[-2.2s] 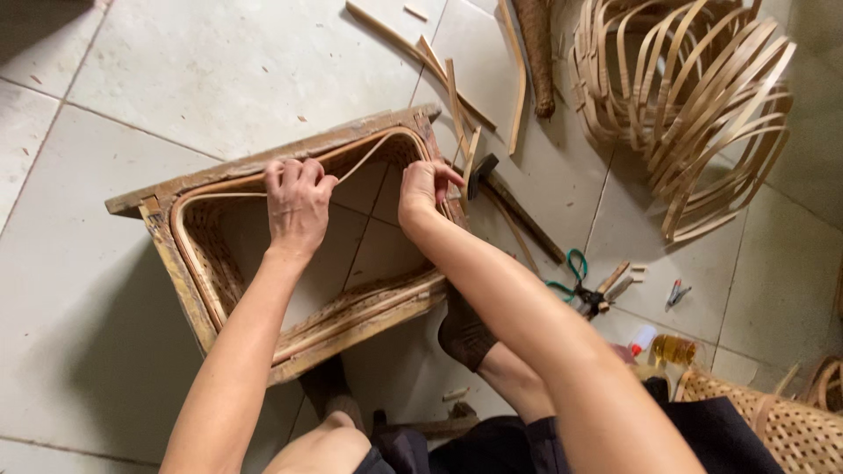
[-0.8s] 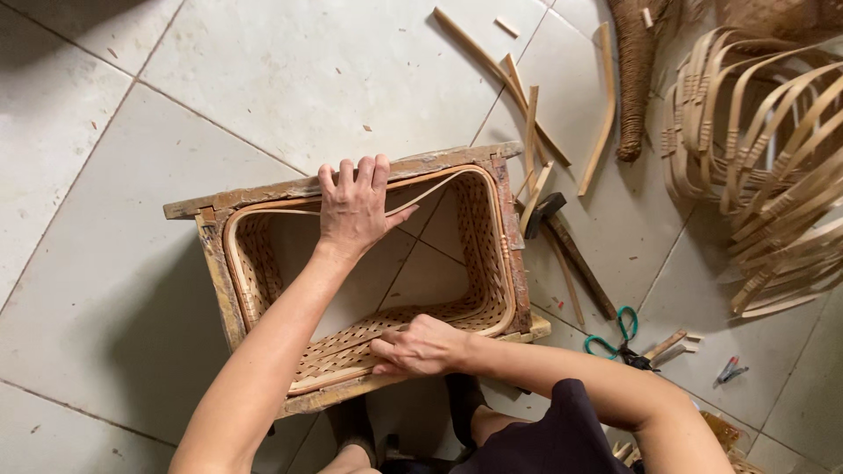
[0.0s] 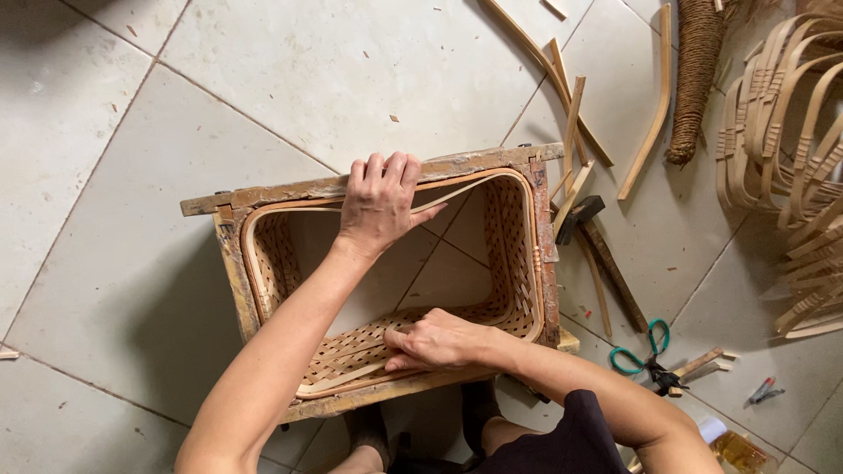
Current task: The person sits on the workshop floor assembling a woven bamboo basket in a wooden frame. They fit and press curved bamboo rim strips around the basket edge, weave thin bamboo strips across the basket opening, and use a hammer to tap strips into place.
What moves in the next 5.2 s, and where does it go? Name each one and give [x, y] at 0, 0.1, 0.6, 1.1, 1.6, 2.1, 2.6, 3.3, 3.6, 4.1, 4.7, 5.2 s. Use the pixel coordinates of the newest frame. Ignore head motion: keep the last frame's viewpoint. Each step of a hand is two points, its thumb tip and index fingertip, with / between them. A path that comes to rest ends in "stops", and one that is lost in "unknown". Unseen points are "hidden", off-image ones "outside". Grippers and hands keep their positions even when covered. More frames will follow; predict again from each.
woven bamboo basket in wooden frame: [389, 279] [390, 281] [389, 278] [383, 279] [371, 281] [363, 278] [369, 264] stops
knife with long wooden handle: hidden hidden hidden [563, 373] [563, 373] [559, 361] [570, 346] [646, 414] [695, 420] [695, 397] [689, 436] [685, 454]
left hand: [442, 208]/[404, 164] [442, 207]/[405, 163] [439, 203]/[403, 165] [412, 309]/[405, 270] [370, 403]/[363, 358] [362, 399]/[364, 363] [423, 373]/[428, 333] [454, 347]/[452, 317] [453, 344]/[449, 325] [455, 347]/[447, 335] stops
right hand: [389, 366]/[405, 346] [388, 365]/[404, 343] [386, 362]/[401, 342] [543, 308]/[535, 302] [561, 340]/[546, 319] [544, 357]/[546, 343] [539, 330]/[555, 314] [579, 366]/[565, 322] [535, 358]/[515, 319] [526, 352]/[510, 319] [531, 362]/[510, 322] [530, 364]/[515, 326]

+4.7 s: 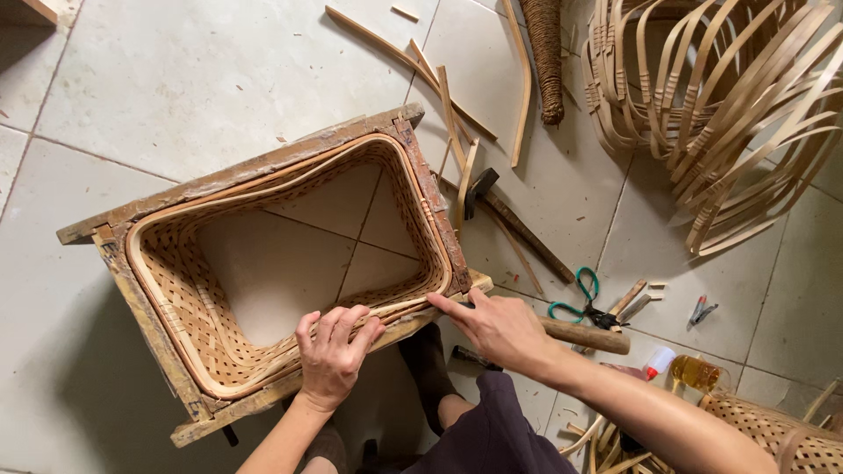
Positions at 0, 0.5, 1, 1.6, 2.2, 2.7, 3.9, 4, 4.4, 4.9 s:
woven bamboo basket in wooden frame: [283, 267] [283, 269] [285, 266] [304, 247] [314, 243] [315, 241] [303, 254] [303, 255] [298, 258] [293, 262]
knife with long wooden handle: [553, 329] [552, 345] [543, 350] [383, 355] [260, 386] [230, 406] [474, 356] [480, 353] [477, 370] [482, 367]
left hand: [381, 329]/[373, 318] [380, 328]/[371, 318] [382, 331]/[377, 318] [264, 397]/[256, 373] [254, 389]/[249, 361] [255, 382]/[252, 354] [337, 342]/[334, 325] [348, 333]/[344, 317] [347, 338]/[346, 320] [347, 339]/[344, 328]
right hand: [456, 323]/[428, 291] [457, 326]/[431, 292] [466, 325]/[433, 295] [318, 376]/[288, 357] [292, 367]/[275, 354] [289, 379]/[273, 345] [385, 327]/[367, 309] [392, 325]/[371, 307] [395, 335]/[373, 307] [424, 337]/[386, 307]

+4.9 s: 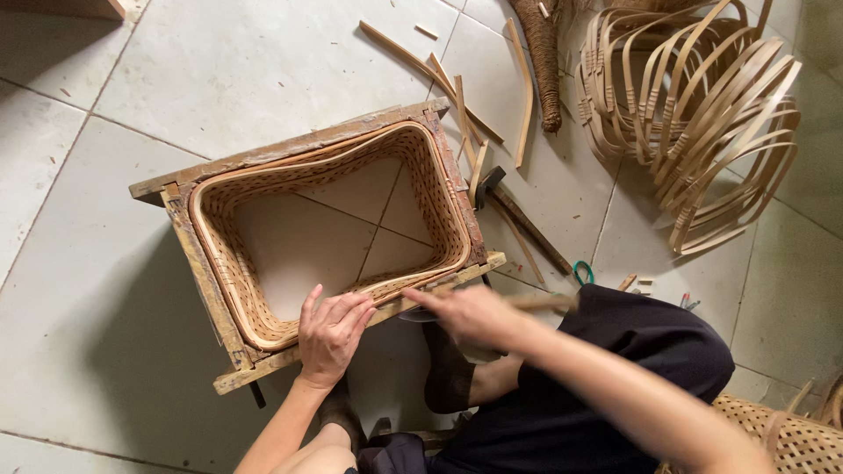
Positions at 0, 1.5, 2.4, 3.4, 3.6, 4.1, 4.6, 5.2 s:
woven bamboo basket in wooden frame: [327, 237] [333, 230] [335, 218] [331, 225] [333, 220] [331, 217] [336, 208] [327, 216]
knife with long wooden handle: [507, 305] [548, 294] [525, 241] [475, 92] [464, 79] [450, 60] [471, 48] [331, 136]
left hand: [371, 309]/[369, 300] [366, 319]/[365, 306] [287, 179]/[288, 168] [310, 167]/[306, 167] [309, 168]/[305, 168] [307, 171]/[300, 170] [197, 186]/[180, 178] [209, 207]/[178, 205]
right hand: [441, 311]/[407, 283] [475, 293]/[455, 265] [493, 204]/[493, 191] [411, 126]/[404, 125] [395, 132]/[412, 126] [386, 136]/[414, 126] [389, 101]/[402, 95] [254, 160]/[256, 152]

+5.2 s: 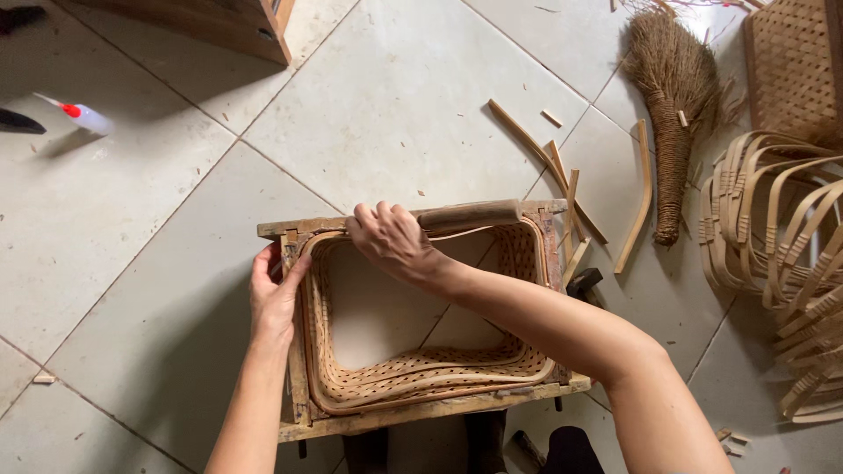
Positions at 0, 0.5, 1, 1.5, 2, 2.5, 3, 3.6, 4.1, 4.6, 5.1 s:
woven bamboo basket in wooden frame: [424, 316] [420, 311] [417, 310] [419, 309] [418, 312] [417, 324] [470, 337] [470, 337] [409, 299] [401, 331] [403, 319]
knife with long wooden handle: [441, 219] [435, 180] [421, 193] [401, 179] [385, 155] [521, 221] [556, 413] [572, 423] stops
left hand: [309, 256]/[283, 243] [313, 249]/[290, 241] [313, 248]/[293, 240] [314, 249]/[288, 240] [315, 250]/[285, 241] [316, 272]/[266, 253] [402, 428]/[412, 376] [362, 380]/[392, 312] [448, 400]/[437, 364] [434, 423]/[428, 421] [484, 394]/[475, 370]
right hand: [361, 219]/[365, 213] [358, 219]/[382, 216] [370, 215]/[380, 213] [343, 205]/[350, 209] [325, 223]/[341, 218] [498, 211]/[497, 209] [551, 385]/[551, 376] [610, 281]/[613, 265] [591, 376]/[607, 359] [631, 422]/[639, 420] outside

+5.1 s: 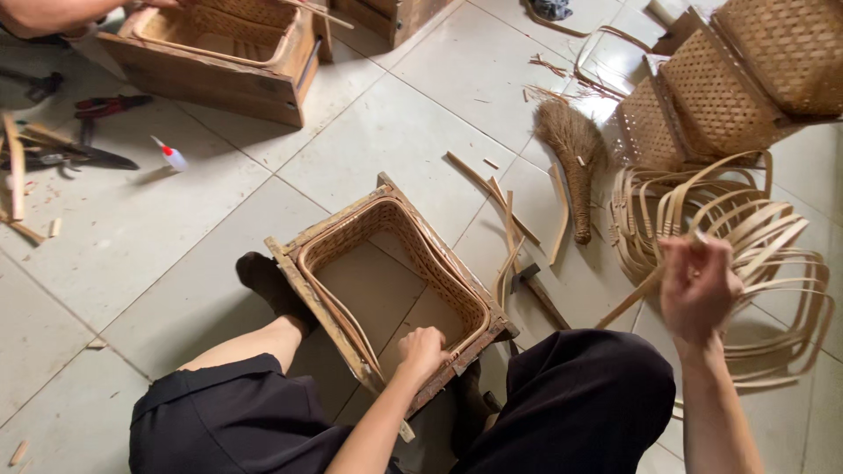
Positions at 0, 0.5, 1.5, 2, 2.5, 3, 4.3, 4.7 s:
woven bamboo basket in wooden frame: [389, 296] [376, 297] [376, 297] [376, 297] [376, 297] [371, 312] [380, 297] [380, 297]
curved bamboo brace strip: [648, 284] [432, 242] [417, 251] [402, 258] [422, 261] [417, 256] stops
long bamboo brace strip: [495, 195] [495, 195] [495, 195] [495, 195] [494, 198] [497, 210] [405, 283] [406, 282]
left hand: [454, 357]/[447, 342] [464, 316]/[467, 309] [445, 305]/[446, 311] [441, 309]/[443, 309] [449, 338]/[442, 334] [421, 420]/[423, 409] [436, 339]/[439, 331] [435, 344]/[439, 336]
right hand: [675, 245]/[680, 244] [397, 194]/[403, 206] [388, 236]/[386, 222] [375, 253]/[375, 235] [529, 222]/[530, 213] [520, 241]/[523, 237] [365, 210]/[370, 218] [355, 224]/[375, 227]

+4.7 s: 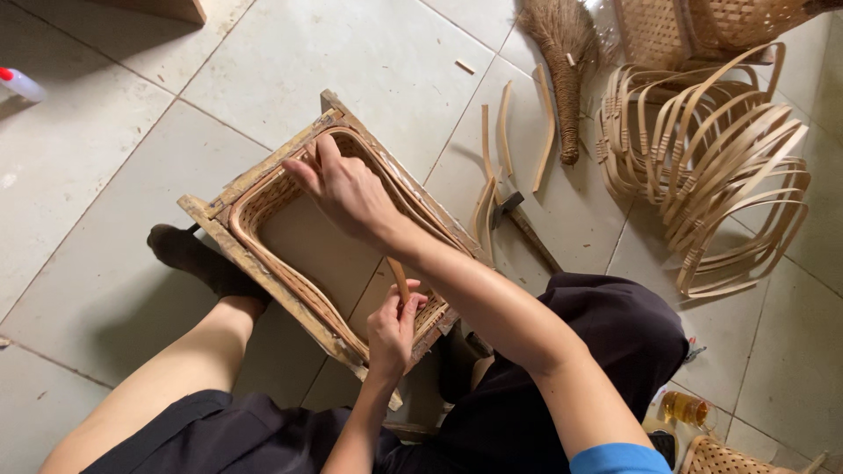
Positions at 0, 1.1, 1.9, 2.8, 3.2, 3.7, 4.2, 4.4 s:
woven bamboo basket in wooden frame: [340, 250] [340, 250] [353, 218] [379, 211] stops
long bamboo brace strip: [371, 230] [362, 234] [379, 200] stops
left hand: [412, 297]/[415, 285] [398, 267]/[392, 264] [33, 332]/[22, 303] [298, 293]/[307, 273] [289, 278]/[280, 276] [279, 285]/[275, 281] [278, 271]/[273, 269] [275, 273]/[272, 271]
right hand: [296, 168]/[323, 167] [314, 216]/[315, 184] [381, 347]/[359, 294] [434, 284]/[436, 271] [361, 275]/[369, 278] [363, 265]/[368, 269] [362, 273]/[366, 271] [361, 276]/[366, 273]

